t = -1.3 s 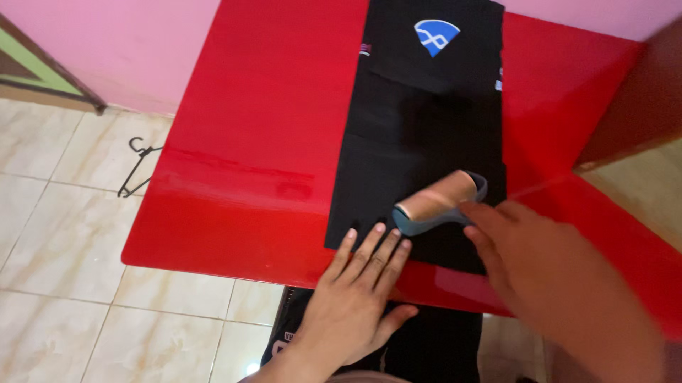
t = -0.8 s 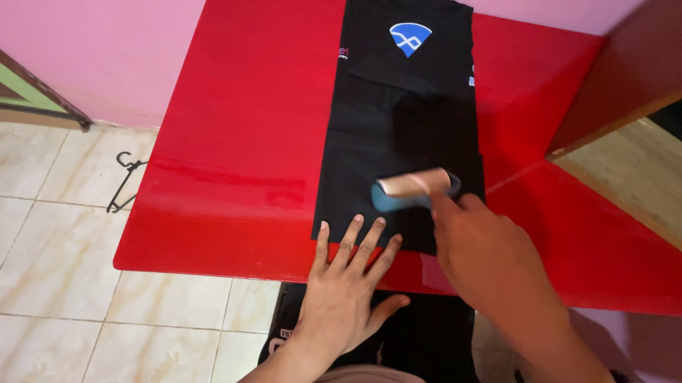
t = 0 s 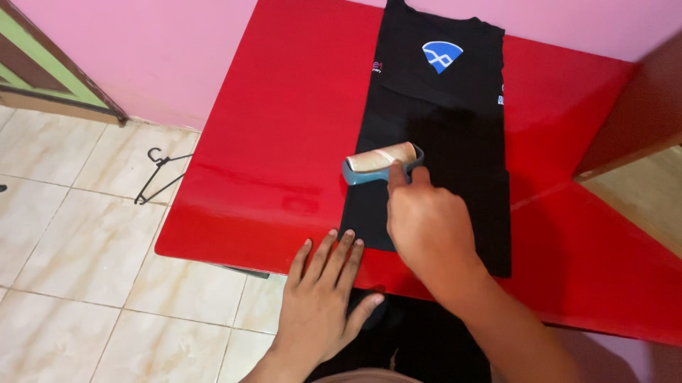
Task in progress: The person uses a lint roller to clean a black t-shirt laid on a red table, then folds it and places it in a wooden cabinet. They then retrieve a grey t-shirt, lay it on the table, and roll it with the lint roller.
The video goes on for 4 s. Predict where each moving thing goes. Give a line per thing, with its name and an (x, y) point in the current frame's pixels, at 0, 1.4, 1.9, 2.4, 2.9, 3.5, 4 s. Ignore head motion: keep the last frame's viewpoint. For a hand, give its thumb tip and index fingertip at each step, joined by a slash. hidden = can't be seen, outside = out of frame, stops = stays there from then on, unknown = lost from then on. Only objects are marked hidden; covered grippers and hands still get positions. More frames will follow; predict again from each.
lint roller with blue-grey handle: (388, 169) (388, 198) (512, 208) (532, 211) (497, 236) (498, 239) (552, 230)
left hand: (381, 296)/(355, 241) (353, 206)/(336, 160) (432, 230)/(437, 176) (428, 220)/(430, 174) (429, 228)/(435, 178) (439, 249)/(436, 174) (414, 205)/(418, 159)
right hand: (396, 192)/(403, 166) (417, 207)/(400, 177) (524, 201)/(527, 195) (548, 203)/(565, 200) (499, 229)/(525, 226) (510, 237)/(533, 227) (569, 232)/(590, 226)

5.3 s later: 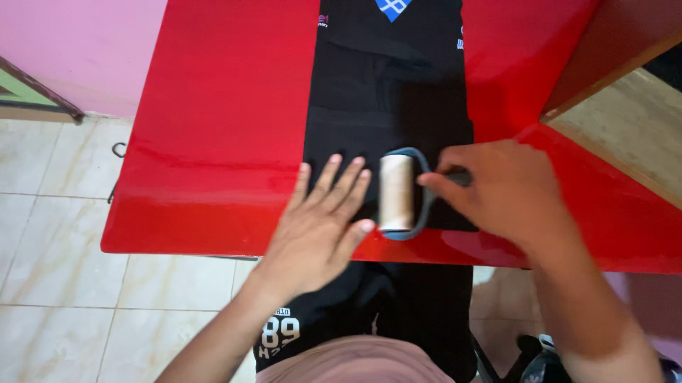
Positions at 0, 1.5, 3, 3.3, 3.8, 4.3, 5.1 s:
black t-shirt with blue logo: (389, 94) (389, 94) (389, 94) (383, 99) (378, 126) (377, 107) (377, 120)
lint roller with blue-grey handle: (416, 191) (480, 173) (539, 153) stops
left hand: (367, 222)/(362, 170) (453, 279)/(458, 221) (317, 240)/(319, 223) (309, 233)/(316, 214) (286, 201)/(288, 197) (307, 140)/(280, 102) (348, 171)/(363, 132)
right hand: (422, 181)/(450, 177) (488, 207)/(491, 173) (463, 238)/(458, 215) (450, 230)/(454, 218) (517, 200)/(509, 198) (450, 147)/(477, 118) (436, 159)/(455, 121)

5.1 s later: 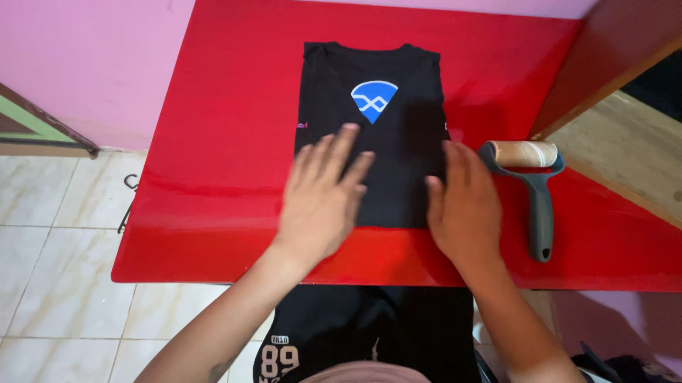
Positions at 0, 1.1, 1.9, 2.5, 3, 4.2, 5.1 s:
lint roller with blue-grey handle: (530, 176) (450, 147) (443, 128) (428, 207) (394, 176) (366, 164) (363, 159)
left hand: (349, 191)/(364, 155) (417, 221)/(407, 176) (412, 219)/(406, 179) (394, 247)/(367, 200) (374, 258)/(344, 211) (306, 239)/(299, 226) (349, 188)/(330, 143)
right hand: (433, 179)/(450, 144) (459, 182)/(463, 149) (452, 162)/(454, 131) (451, 253)/(452, 207) (412, 217)/(411, 174) (385, 163)/(368, 139) (387, 154)/(379, 135)

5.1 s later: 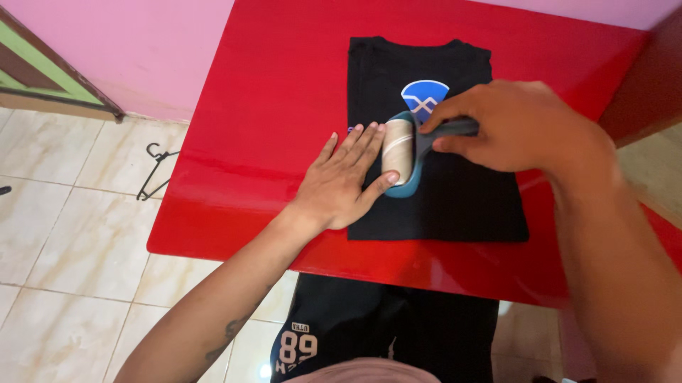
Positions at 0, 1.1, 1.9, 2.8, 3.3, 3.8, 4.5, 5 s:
lint roller with blue-grey handle: (413, 149) (503, 158) (502, 154) (474, 196) (554, 196) (437, 203) (446, 206) (392, 212)
left hand: (393, 178)/(378, 129) (431, 191)/(439, 147) (435, 189)/(439, 142) (435, 198)/(446, 146) (435, 192)/(445, 146) (401, 232)/(411, 181) (386, 243)/(379, 197) (342, 246)/(344, 227)
right hand: (441, 147)/(434, 125) (532, 147)/(523, 126) (521, 138)/(534, 130) (493, 172)/(498, 182) (574, 174)/(584, 187) (453, 181)/(462, 201) (463, 181)/(476, 200) (402, 191)/(416, 199)

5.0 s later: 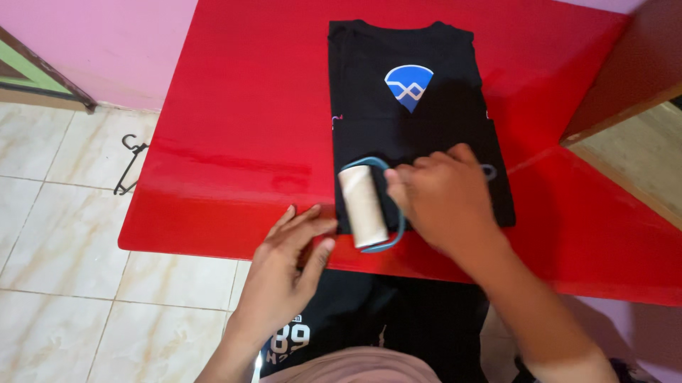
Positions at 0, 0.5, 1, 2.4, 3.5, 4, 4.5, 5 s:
black t-shirt with blue logo: (412, 128) (412, 128) (412, 128) (412, 128) (412, 128) (412, 128) (412, 128) (405, 164)
lint roller with blue-grey handle: (379, 202) (423, 185) (362, 133) (464, 184) (489, 117) (550, 141) (561, 156) (561, 156)
left hand: (330, 239)/(331, 220) (390, 268)/(366, 205) (388, 269)/(367, 215) (415, 211)/(386, 153) (460, 232)/(443, 169) (413, 243)/(423, 195) (312, 212)/(335, 206) (294, 202)/(317, 190)
right hand: (389, 180)/(404, 188) (441, 171)/(465, 180) (379, 162)/(371, 132) (469, 210)/(472, 179) (488, 135)/(495, 121) (546, 160)/(557, 137) (500, 206)/(483, 188) (522, 218)/(510, 200)

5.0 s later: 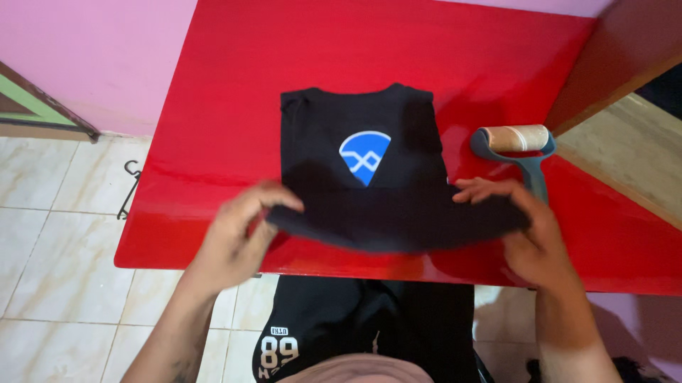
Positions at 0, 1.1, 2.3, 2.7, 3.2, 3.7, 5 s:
lint roller with blue-grey handle: (522, 157) (522, 157) (422, 114) (453, 199) (430, 142) (434, 155) (345, 136)
left hand: (271, 218)/(293, 205) (319, 162)/(322, 117) (402, 189)/(371, 137) (386, 189)/(369, 137) (380, 177)/(377, 140) (387, 191)/(376, 148) (299, 160)/(287, 119)
right hand: (493, 222)/(479, 205) (419, 151)/(430, 104) (427, 162)/(432, 122) (462, 253)/(467, 211) (436, 190)/(437, 151) (449, 201)/(448, 162) (364, 110)/(376, 100)

